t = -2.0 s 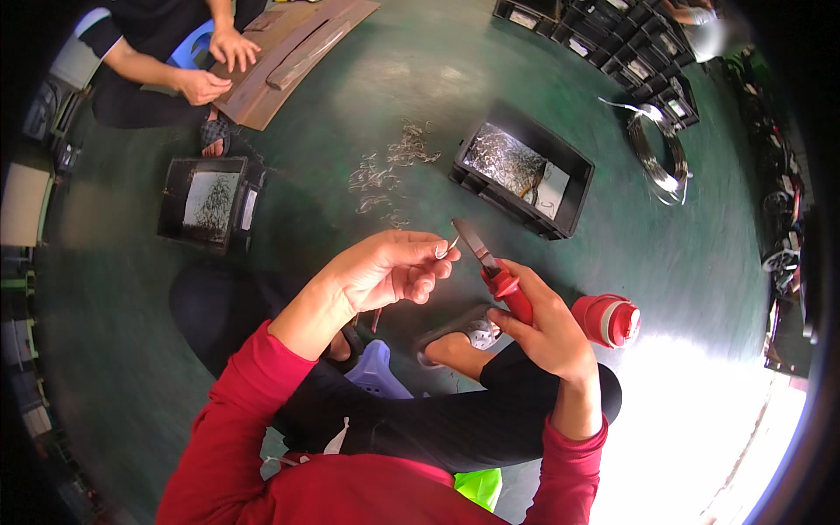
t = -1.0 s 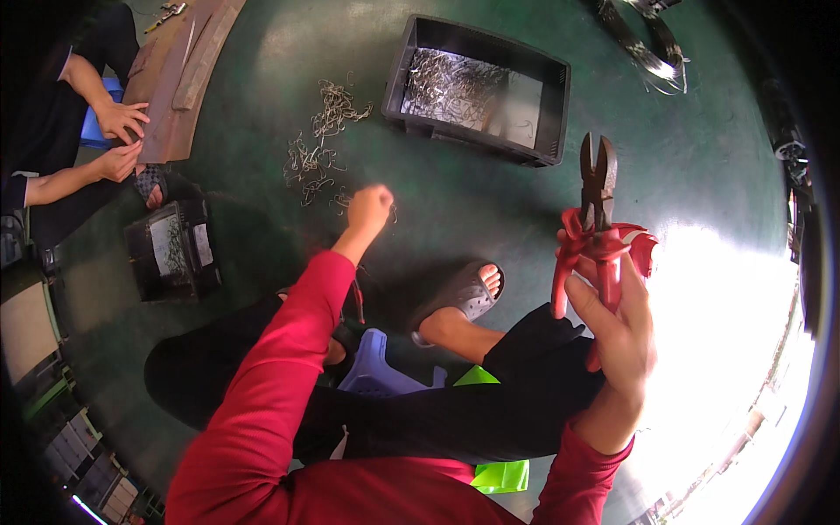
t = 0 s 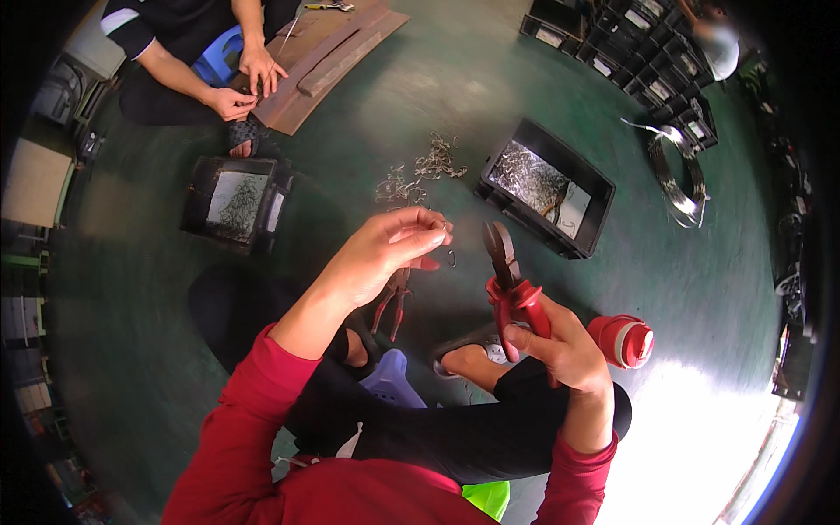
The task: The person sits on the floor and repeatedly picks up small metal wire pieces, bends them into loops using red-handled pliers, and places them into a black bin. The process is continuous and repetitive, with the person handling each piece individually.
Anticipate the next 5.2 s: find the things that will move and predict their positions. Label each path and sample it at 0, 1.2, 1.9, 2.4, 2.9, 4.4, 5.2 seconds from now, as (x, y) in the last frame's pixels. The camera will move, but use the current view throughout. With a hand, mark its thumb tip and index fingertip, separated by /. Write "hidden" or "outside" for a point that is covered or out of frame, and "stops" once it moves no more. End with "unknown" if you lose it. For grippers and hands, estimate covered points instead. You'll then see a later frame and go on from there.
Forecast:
red-handled pliers: (512, 290) (476, 300) (476, 300) (487, 302) (483, 303) (497, 295) (482, 299)
small bent wire hook: (448, 240) (427, 239) (429, 239) (437, 241) (434, 245) (456, 245) (428, 228)
left hand: (438, 231)/(449, 233) (413, 242)/(432, 241) (415, 244)/(433, 242) (419, 247)/(443, 242) (421, 250)/(450, 247) (422, 258)/(443, 244) (419, 232)/(432, 228)
right hand: (507, 333)/(500, 295) (470, 341)/(466, 305) (472, 340)/(466, 304) (479, 341)/(477, 315) (474, 343)/(469, 308) (486, 304)/(482, 285) (469, 329)/(465, 301)

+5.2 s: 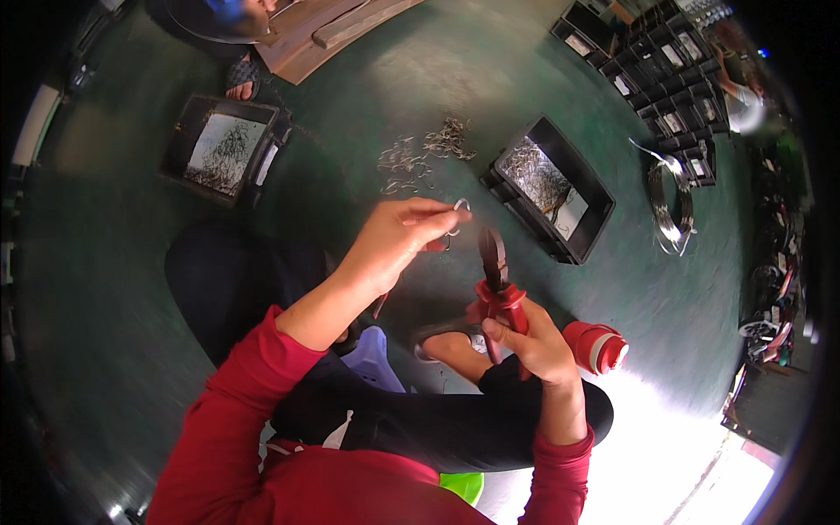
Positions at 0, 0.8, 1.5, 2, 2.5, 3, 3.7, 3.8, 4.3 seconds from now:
red-handled pliers: (499, 294) (481, 303) (482, 304) (495, 300) (496, 300) (491, 301) (523, 307) (529, 316) (515, 337)
small bent wire hook: (461, 213) (453, 217) (462, 228) (465, 236) (467, 240) (469, 243) (473, 250) (476, 251) (581, 231)
left hand: (453, 215)/(462, 213) (455, 223)/(460, 215) (456, 229)/(465, 219) (460, 237)/(471, 238) (464, 247)/(482, 239) (463, 250)/(480, 242) (473, 252)/(475, 255) (476, 253)/(476, 257) (548, 179)/(540, 164)
right hand: (483, 324)/(478, 293) (482, 330)/(447, 319) (485, 329)/(453, 323) (479, 327)/(486, 300) (482, 318)/(487, 296) (464, 332)/(484, 292) (521, 333)/(537, 293) (528, 339)/(544, 299) (527, 358)/(536, 325)

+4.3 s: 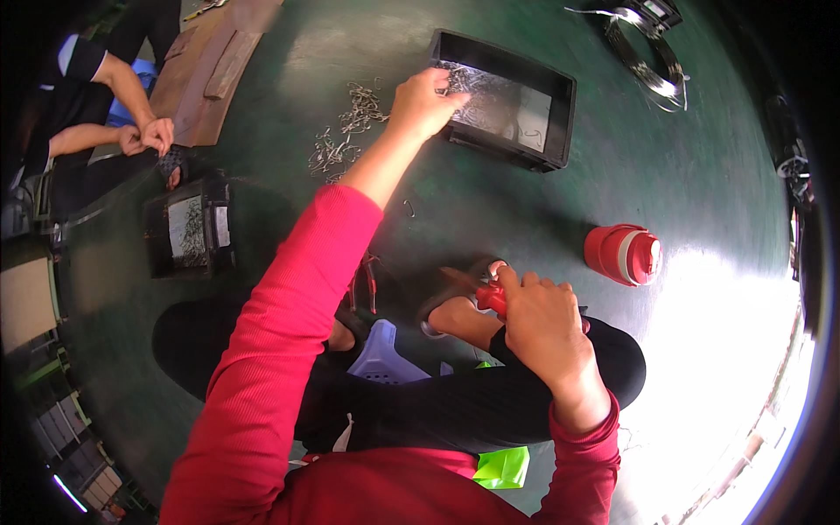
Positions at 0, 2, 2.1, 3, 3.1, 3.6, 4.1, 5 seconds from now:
red-handled pliers: (488, 294) (360, 282) (359, 283) (392, 274) (396, 275) (407, 268) (420, 255) (409, 281)
small bent wire hook: hidden (261, 198) (259, 200) (307, 214) (317, 218) (328, 231) (335, 223) (338, 238)
left hand: (458, 97)/(445, 86) (243, 209)/(245, 201) (243, 211)/(245, 203) (265, 222)/(295, 212) (283, 234)/(309, 226) (299, 247)/(329, 235) (302, 238)/(335, 225) (318, 253)/(351, 243)
right hand: (513, 313)/(509, 271) (357, 318)/(351, 295) (356, 319)/(349, 298) (386, 314)/(385, 281) (394, 314)/(394, 285) (433, 293)/(405, 256) (440, 281)/(424, 236) (401, 304)/(402, 282)

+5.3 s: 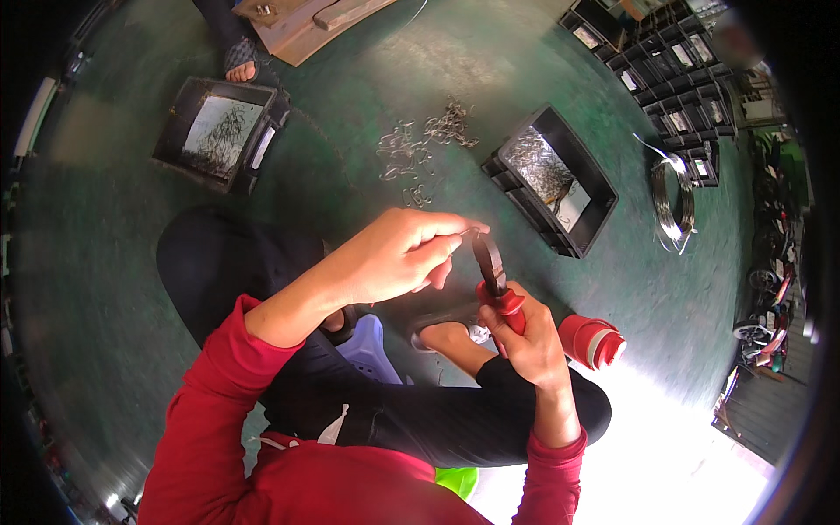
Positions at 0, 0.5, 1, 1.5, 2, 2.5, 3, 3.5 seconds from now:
small bent wire hook: (470, 232) (468, 236) (469, 228) (459, 209) (463, 201) (463, 212) (473, 222) (470, 228)
left hand: (456, 237)/(480, 236) (455, 244)/(484, 243) (456, 242)/(483, 234) (456, 215)/(470, 203) (456, 208)/(467, 193) (448, 189)/(465, 183) (460, 237)/(483, 219) (461, 238)/(488, 231)
right hand: (483, 314)/(488, 296) (481, 305)/(486, 288) (484, 293)/(492, 270) (493, 315)/(486, 291) (487, 323)/(453, 319) (476, 322)/(478, 302) (481, 308)/(484, 296) (484, 306)/(489, 292)

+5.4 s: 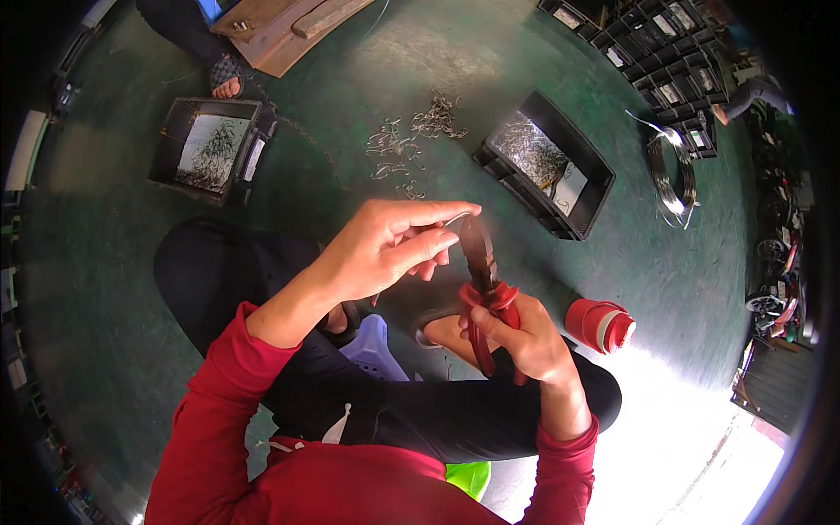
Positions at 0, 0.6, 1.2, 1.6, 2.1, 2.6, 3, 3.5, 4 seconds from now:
red-handled pliers: (487, 291) (492, 283) (494, 281) (495, 269) (496, 275) (530, 308) (529, 300) (520, 299) (513, 301)
small bent wire hook: (457, 218) (456, 211) (457, 219) (457, 221) (464, 219) (589, 144) (578, 126) hidden hidden
left hand: (447, 236)/(474, 210) (442, 213)/(471, 214) (447, 224)/(474, 221) (447, 227)/(474, 217) (454, 227)/(476, 217) (584, 144)/(573, 130) (574, 124)/(571, 121) (421, 167)/(425, 167) (414, 200)/(418, 195)
right hand: (475, 311)/(468, 312) (479, 308)/(476, 285) (480, 305)/(484, 283) (489, 288)/(492, 266) (487, 306)/(481, 274) (541, 323)/(542, 303) (549, 315)/(547, 297) (538, 312)/(537, 297) (532, 312)/(531, 300)

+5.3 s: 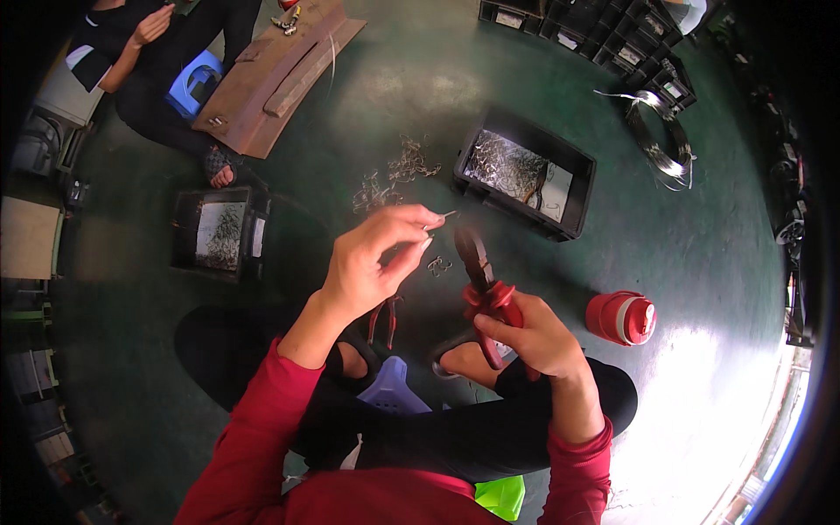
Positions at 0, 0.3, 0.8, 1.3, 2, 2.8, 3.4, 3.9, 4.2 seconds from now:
red-handled pliers: (488, 294) (484, 301) (480, 301) (480, 304) (475, 305) (482, 302) (472, 313) (478, 309) (479, 308)
small bent wire hook: (445, 215) (442, 231) (429, 233) (418, 245) (420, 261) (425, 262) (420, 265) (433, 269) (436, 268)
left hand: (422, 240)/(422, 235) (412, 264)/(414, 263) (394, 263)/(394, 262) (376, 240)/(392, 216) (398, 268)/(425, 264) (403, 266)/(428, 265) (405, 271)/(430, 263) (410, 276)/(434, 268) (413, 279)/(433, 269)
right hand: (478, 322)/(472, 299) (474, 327)/(471, 305) (473, 331)/(471, 315) (471, 327)/(471, 312) (470, 323)/(468, 304) (491, 313)/(486, 287) (464, 337)/(462, 322) (461, 322)/(470, 310) (459, 313)/(469, 304)

